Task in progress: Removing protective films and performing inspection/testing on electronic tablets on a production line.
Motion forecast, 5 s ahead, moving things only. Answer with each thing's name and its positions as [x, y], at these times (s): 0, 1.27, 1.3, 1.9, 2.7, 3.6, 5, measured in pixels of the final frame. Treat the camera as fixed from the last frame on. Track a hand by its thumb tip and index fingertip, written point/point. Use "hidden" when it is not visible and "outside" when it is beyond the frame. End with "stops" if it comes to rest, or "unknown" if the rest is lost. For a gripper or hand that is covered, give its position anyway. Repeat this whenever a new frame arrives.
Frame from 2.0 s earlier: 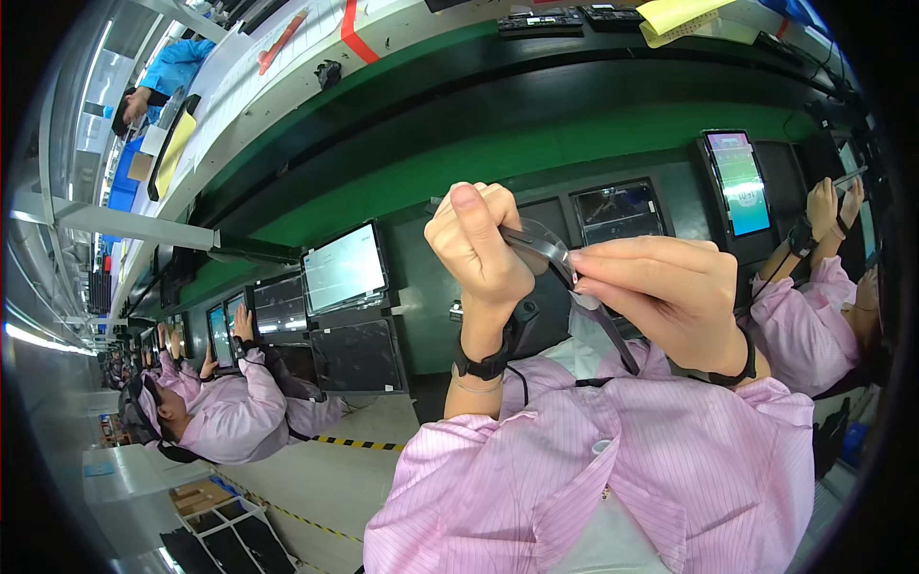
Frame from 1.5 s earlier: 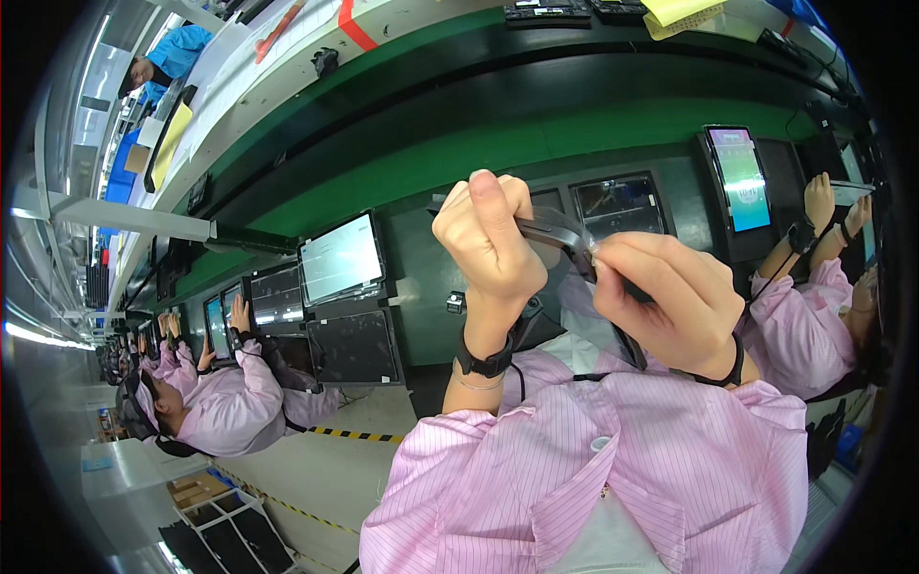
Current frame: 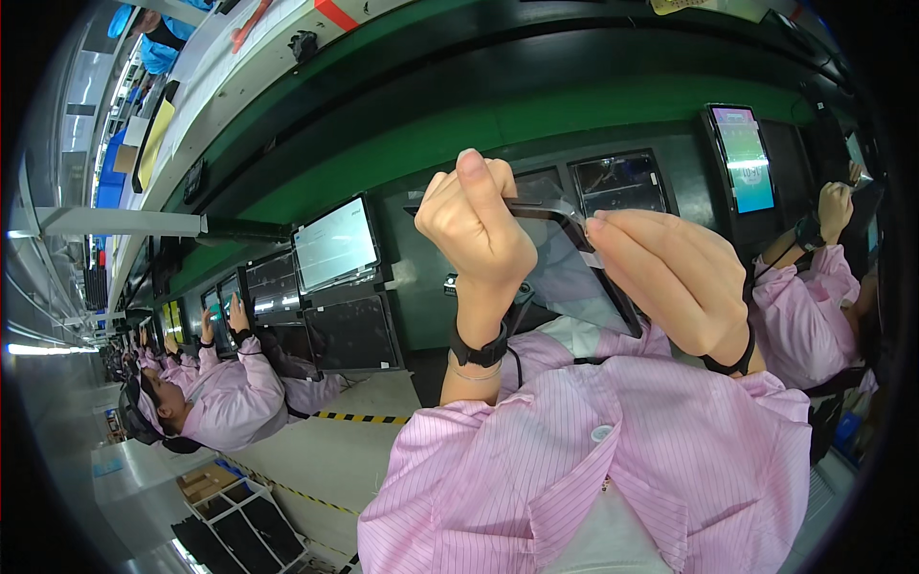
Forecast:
black-framed tablet: [550, 273] [537, 278] [536, 278] [535, 278] [534, 255] [533, 252] [561, 241]
left hand: [463, 156]/[506, 208] [454, 182]/[492, 228] [456, 183]/[494, 228] [457, 182]/[489, 224] [486, 156]/[499, 176] [486, 172]/[500, 189] [628, 41]/[612, 24]
right hand: [622, 264]/[619, 224] [568, 243]/[538, 197] [561, 233]/[522, 202] [558, 234]/[519, 211] [534, 179]/[533, 196] [529, 185]/[532, 197] [566, 178]/[569, 190]

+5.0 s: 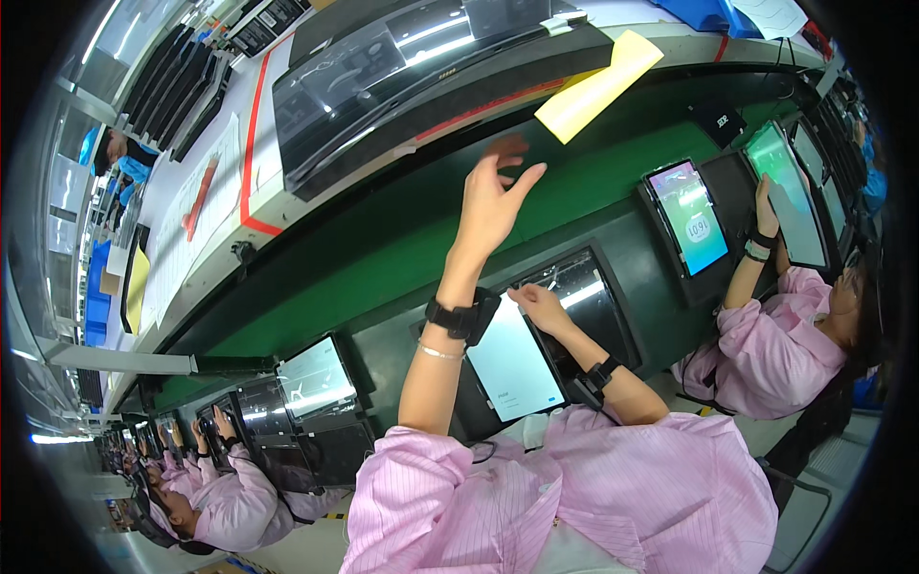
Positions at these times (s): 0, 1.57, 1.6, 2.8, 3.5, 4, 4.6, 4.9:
black-framed tablet: [513, 359] [518, 349] [518, 349] [514, 354] [498, 367] [498, 376] [491, 382] [491, 384]
left hand: [539, 167]/[523, 148] [555, 130]/[551, 119] [554, 133]/[551, 124] [495, 276]/[496, 282] [478, 286]/[480, 290] [494, 311]/[479, 298] [483, 316]/[467, 302] [482, 315]/[467, 304]
right hand: [511, 294]/[517, 302] [589, 136]/[592, 125] [589, 139]/[591, 127] [567, 278]/[567, 273] [530, 309]/[529, 309] [519, 327]/[521, 321] [505, 331]/[504, 325] [503, 333]/[501, 326]

